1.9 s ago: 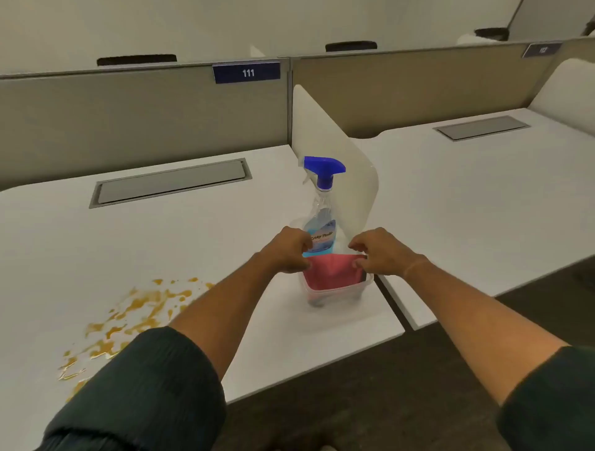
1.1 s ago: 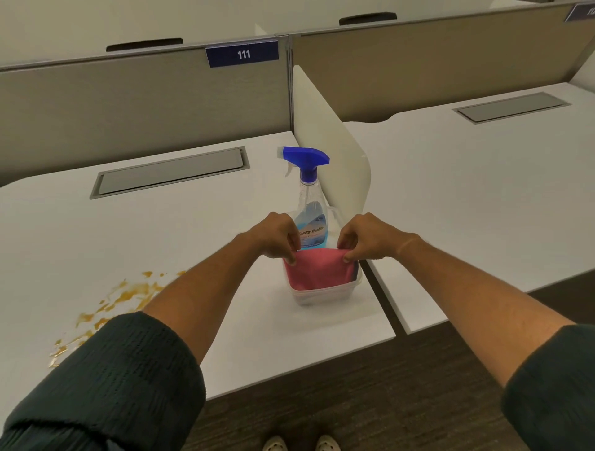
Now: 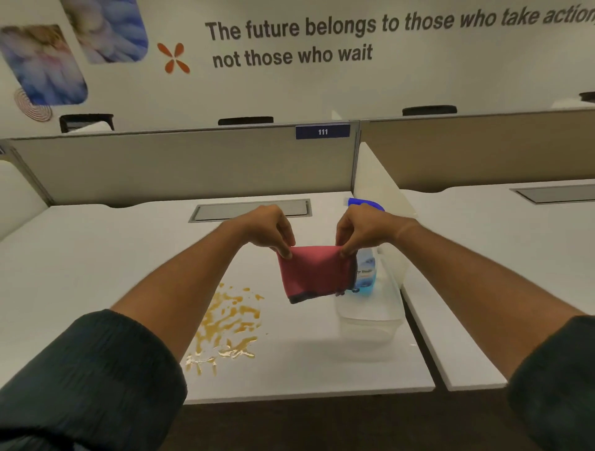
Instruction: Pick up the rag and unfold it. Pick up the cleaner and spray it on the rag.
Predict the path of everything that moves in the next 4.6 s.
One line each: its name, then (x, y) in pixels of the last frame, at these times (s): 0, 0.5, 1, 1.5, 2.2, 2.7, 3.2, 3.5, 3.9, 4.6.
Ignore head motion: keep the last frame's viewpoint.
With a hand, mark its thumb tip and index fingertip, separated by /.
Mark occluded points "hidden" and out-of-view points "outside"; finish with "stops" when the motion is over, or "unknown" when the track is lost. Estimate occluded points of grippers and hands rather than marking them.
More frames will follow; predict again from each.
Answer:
pink rag with gray trim: (317, 272) (242, 270) (186, 266) (196, 258) (213, 257) (225, 263) (237, 260) (250, 256) (261, 256) (260, 254)
left hand: (288, 258)/(291, 247) (215, 250)/(218, 243) (186, 238)/(186, 237) (189, 237)/(192, 237) (209, 242)/(213, 233) (223, 244)/(228, 238) (242, 243)/(243, 238) (253, 241)/(254, 235) (263, 242)/(262, 237) (260, 240)/(258, 236)
right hand: (339, 253)/(337, 246) (270, 256)/(268, 248) (200, 251)/(207, 250) (206, 244)/(208, 241) (231, 228)/(234, 228) (251, 231)/(250, 226) (292, 202)/(313, 181) (353, 206)/(393, 187) (352, 225)/(376, 218) (349, 210)/(367, 204)

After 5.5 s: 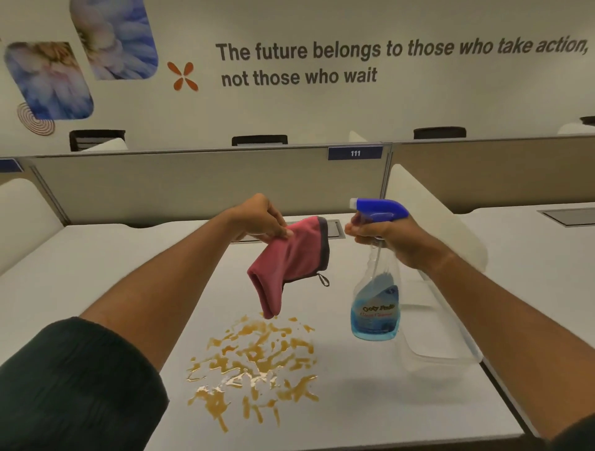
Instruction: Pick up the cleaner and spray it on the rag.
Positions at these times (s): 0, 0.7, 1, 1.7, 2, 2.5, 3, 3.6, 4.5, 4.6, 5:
pink rag with gray trim: (289, 258) (264, 253) (266, 253) (285, 253) (295, 257) (302, 264) (293, 271) (292, 274) (282, 287) (274, 292) (244, 294)
spray bottle of blue cleaner: (377, 282) (332, 316) (353, 307) (354, 311) (377, 300) (381, 297) (368, 295) stops
left hand: (289, 238)/(285, 235) (265, 228)/(260, 225) (266, 229)/(262, 226) (283, 232)/(279, 227) (295, 238)/(290, 233) (301, 248)/(297, 244) (292, 256)/(286, 251) (290, 258)/(284, 255) (283, 268)/(280, 262) (276, 270)/(273, 264) (229, 284)/(228, 276)
right hand: (354, 230)/(353, 221) (305, 272)/(300, 262) (321, 256)/(330, 237) (339, 270)/(332, 258) (362, 256)/(363, 239) (378, 245)/(399, 239) (364, 242)/(382, 239) (356, 244)/(379, 239) (301, 259)/(302, 240) (293, 260)/(291, 247) (250, 259)/(249, 254)

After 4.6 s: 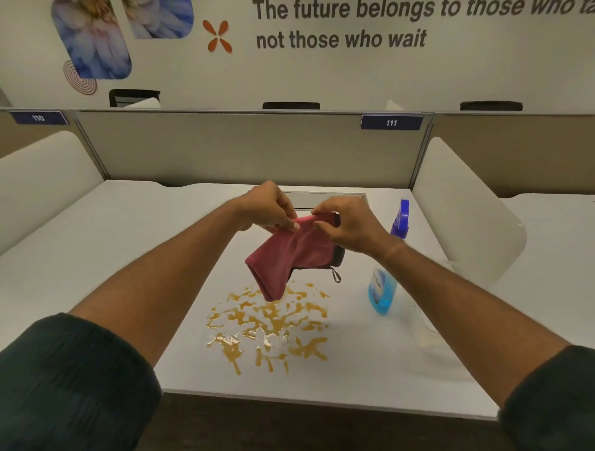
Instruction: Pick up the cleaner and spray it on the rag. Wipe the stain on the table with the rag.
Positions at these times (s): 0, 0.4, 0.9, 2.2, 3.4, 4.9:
pink rag with gray trim: (293, 252) (264, 251) (231, 254) (216, 325) (227, 321) (239, 335)
left hand: (296, 231)/(294, 225) (250, 240)/(250, 233) (200, 243)/(204, 237) (184, 349)/(193, 353) (190, 299)/(192, 278) (192, 300)/(192, 279)
right hand: (314, 222)/(314, 210) (272, 218)/(271, 213) (252, 231)/(254, 228) (239, 358)/(239, 358) (202, 322)/(213, 293) (215, 321)/(240, 295)

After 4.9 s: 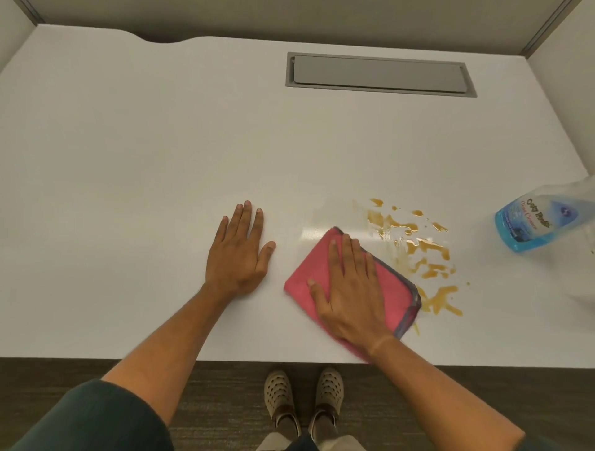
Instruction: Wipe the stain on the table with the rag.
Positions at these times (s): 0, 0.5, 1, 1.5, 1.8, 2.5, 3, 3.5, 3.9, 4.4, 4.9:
pink rag with gray trim: (352, 292) (347, 278) (357, 263) (360, 257) (371, 225) (387, 233) (414, 246) (443, 298) (426, 335) (381, 321) (369, 293)
left hand: (269, 241)/(256, 208) (268, 242)/(255, 210) (269, 242)/(256, 210) (289, 235)/(279, 202) stops
right hand: (314, 273)/(339, 235) (311, 260)/(336, 226) (331, 237)/(362, 215) (329, 254)/(333, 218) (345, 212)/(365, 187) (369, 206)/(395, 182) (400, 218)/(436, 203) (423, 259)/(468, 244) (394, 311)/(431, 272) (357, 301)/(385, 256) (342, 278)/(361, 234)

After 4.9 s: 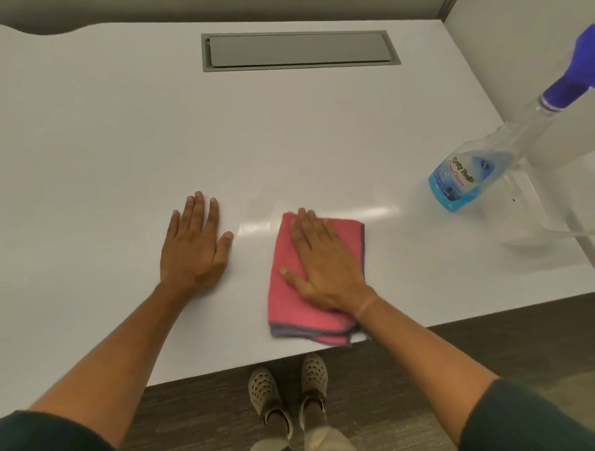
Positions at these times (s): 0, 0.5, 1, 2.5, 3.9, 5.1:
pink rag with gray trim: (316, 277) (336, 269) (403, 292) (387, 207) (343, 255) (292, 234)
right hand: (286, 267)/(300, 218) (321, 249)/(332, 210) (380, 270)/(414, 237) (364, 185)/(400, 167) (311, 234)/(336, 197) (250, 245)/(252, 204)

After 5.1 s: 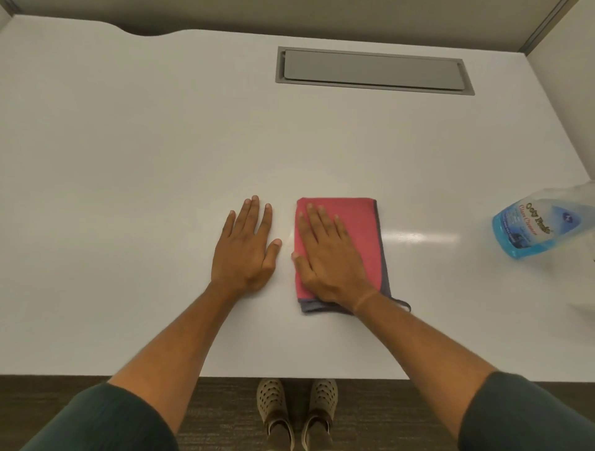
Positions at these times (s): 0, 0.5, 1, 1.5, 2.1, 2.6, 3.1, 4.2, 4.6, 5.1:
pink rag with gray trim: (341, 254) (336, 245) (338, 325) (335, 308) (375, 307) (420, 272) (438, 337) (444, 276) (448, 318) (419, 223)
right hand: (298, 257)/(306, 218) (300, 236)/(313, 203) (292, 324)/(304, 274) (288, 306)/(301, 260) (329, 300)/(347, 256) (374, 255)/(403, 228) (432, 309)/(461, 281) (434, 247)/(466, 227) (436, 283)/(472, 257) (406, 200)/(433, 178)

